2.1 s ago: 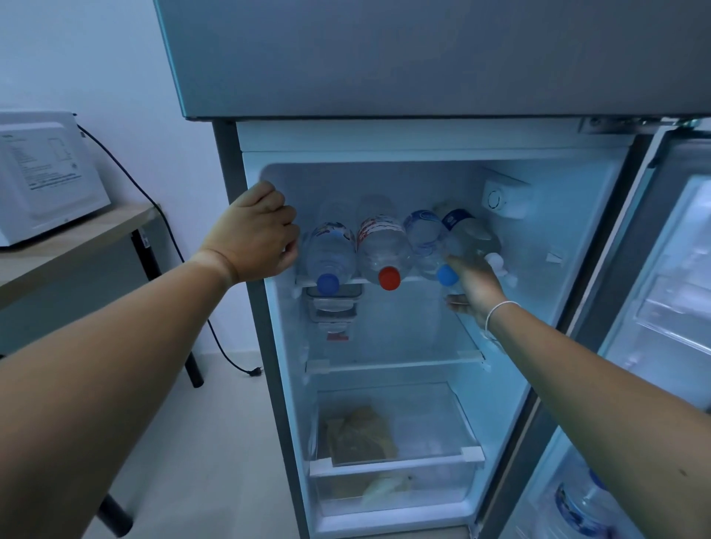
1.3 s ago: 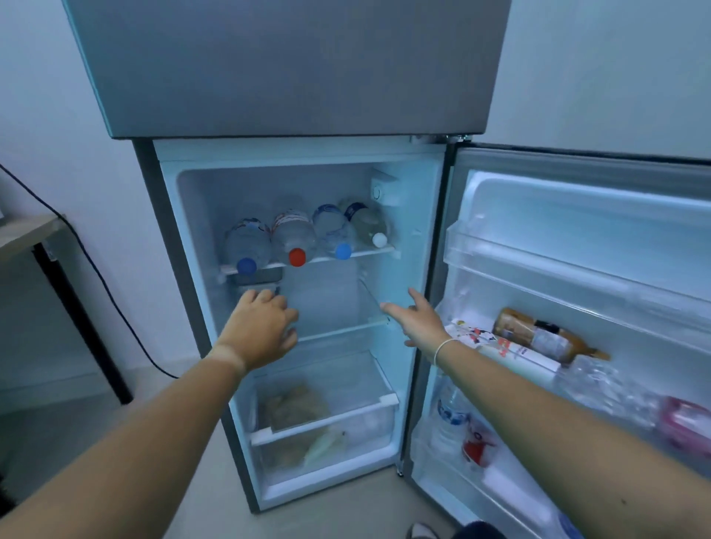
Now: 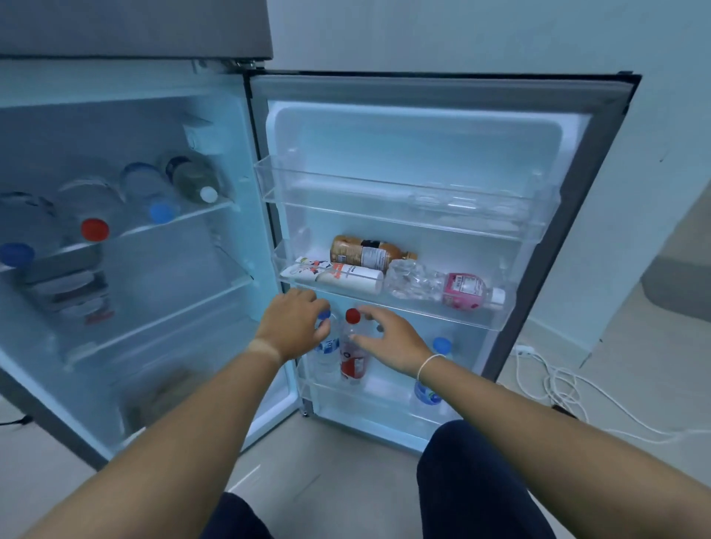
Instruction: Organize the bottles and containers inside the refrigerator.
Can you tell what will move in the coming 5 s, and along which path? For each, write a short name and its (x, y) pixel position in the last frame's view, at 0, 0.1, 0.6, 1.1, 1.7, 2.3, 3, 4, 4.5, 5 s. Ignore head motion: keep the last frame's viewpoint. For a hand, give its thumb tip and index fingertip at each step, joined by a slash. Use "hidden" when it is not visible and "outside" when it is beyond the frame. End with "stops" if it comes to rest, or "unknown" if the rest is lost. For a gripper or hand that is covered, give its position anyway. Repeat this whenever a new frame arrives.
lower refrigerator door: (409, 261) (409, 261) (409, 261) (399, 246) (396, 246) (394, 245) (395, 246) (406, 257) (399, 250) (402, 250)
water bottle with light blue cap: (430, 380) (430, 380) (430, 380) (430, 380) (422, 380) (385, 359) (389, 356) stops
clear bottle with pink label and white cap: (444, 287) (444, 287) (444, 287) (444, 287) (444, 287) (444, 287) (444, 287) (463, 288) (453, 282) (468, 269)
left hand: (330, 317)/(324, 311) (341, 320)/(337, 310) (414, 346)/(413, 331) (452, 356)/(458, 329) (432, 348)/(427, 337) (395, 330)/(391, 324) (398, 328)/(392, 320) (489, 284)/(492, 267) (491, 292)/(474, 275) (490, 290)/(492, 250)
right hand: (349, 336)/(355, 307) (370, 339)/(373, 310) (446, 352)/(449, 329) (484, 330)/(531, 308) (478, 321)/(530, 295) (479, 322)/(531, 296) (482, 325)/(532, 297) (481, 326)/(531, 301) stops

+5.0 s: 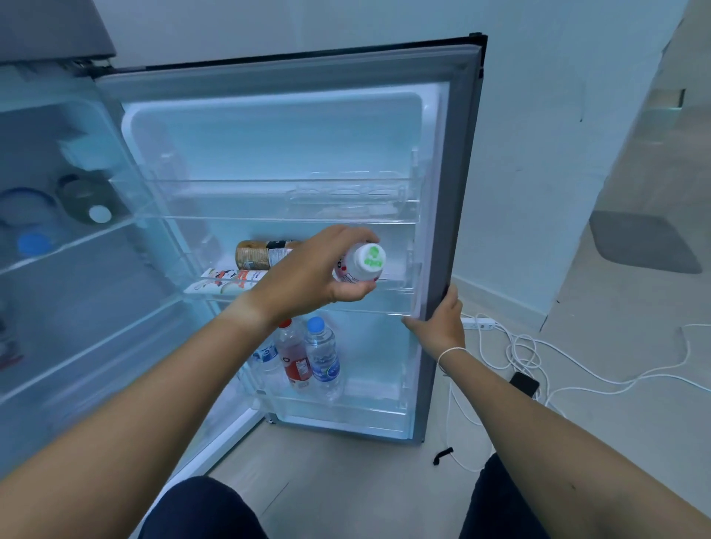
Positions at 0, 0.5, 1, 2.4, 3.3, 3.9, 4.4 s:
clear bottle with pink label and white cap: (353, 264) (343, 256) (336, 318) (349, 362) (353, 367) stops
brown drink bottle: (269, 255) (269, 255) (269, 255) (269, 255) (269, 255) (285, 256) (305, 245)
left hand: (374, 284)/(376, 241) (361, 268)/(352, 234) (347, 322)/(328, 285) (347, 362)/(346, 352) (316, 324)/(313, 342) (311, 266)/(314, 243) (315, 255)/(316, 239)

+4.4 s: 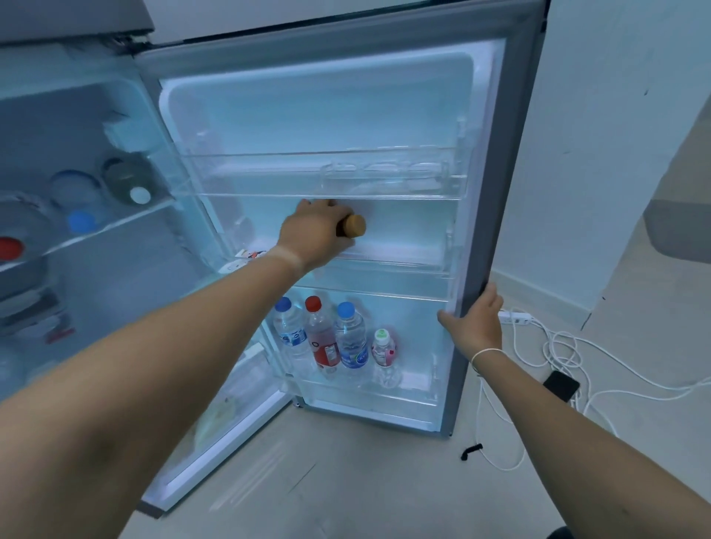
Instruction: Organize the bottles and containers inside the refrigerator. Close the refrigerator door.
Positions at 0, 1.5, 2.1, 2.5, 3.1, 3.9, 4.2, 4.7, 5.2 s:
lower refrigerator door: (347, 231) (338, 223) (340, 227) (342, 226) (340, 230) (324, 302) (284, 344) (210, 408) (65, 482)
brown drink bottle: (339, 226) (414, 348) (416, 367) (418, 368) (415, 375) (415, 375) (415, 375) hidden hidden
left hand: (349, 236)/(350, 220) (425, 346)/(418, 329) (410, 358)/(413, 349) (416, 351)/(415, 343) (388, 349)/(388, 326) (325, 380)/(325, 359) (251, 407)/(255, 404) (55, 487)/(71, 508) outside
right hand: (440, 311)/(487, 281) (438, 317)/(486, 285) (441, 317)/(488, 285) (437, 317)/(485, 284) (441, 303)/(481, 266) (442, 374)/(473, 342) (399, 436)/(423, 393) outside/(290, 499) outside/(79, 481)

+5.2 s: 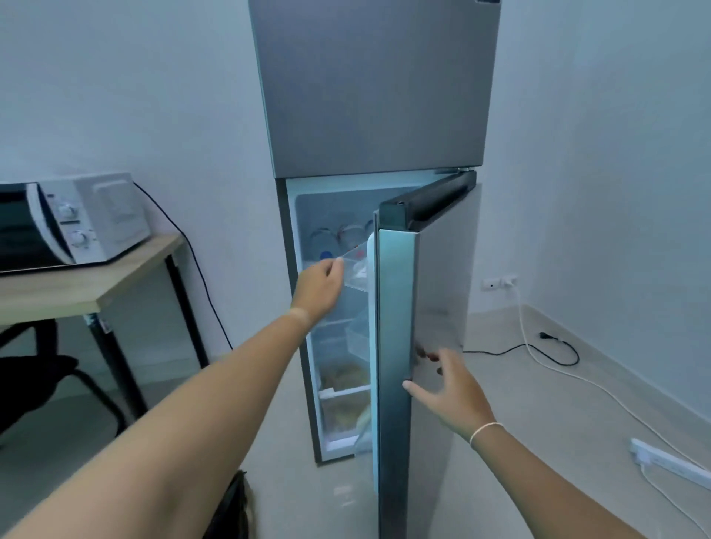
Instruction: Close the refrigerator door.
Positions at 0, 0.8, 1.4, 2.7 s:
lower refrigerator door: (428, 350) (387, 299) (379, 284) (381, 281)
left hand: (338, 259)/(338, 287) (324, 203)/(314, 190) (302, 201)/(289, 176) (301, 208)/(292, 178)
right hand: (405, 381)/(424, 356) (375, 232)/(388, 186) (345, 234)/(354, 199) (339, 225)/(347, 185)

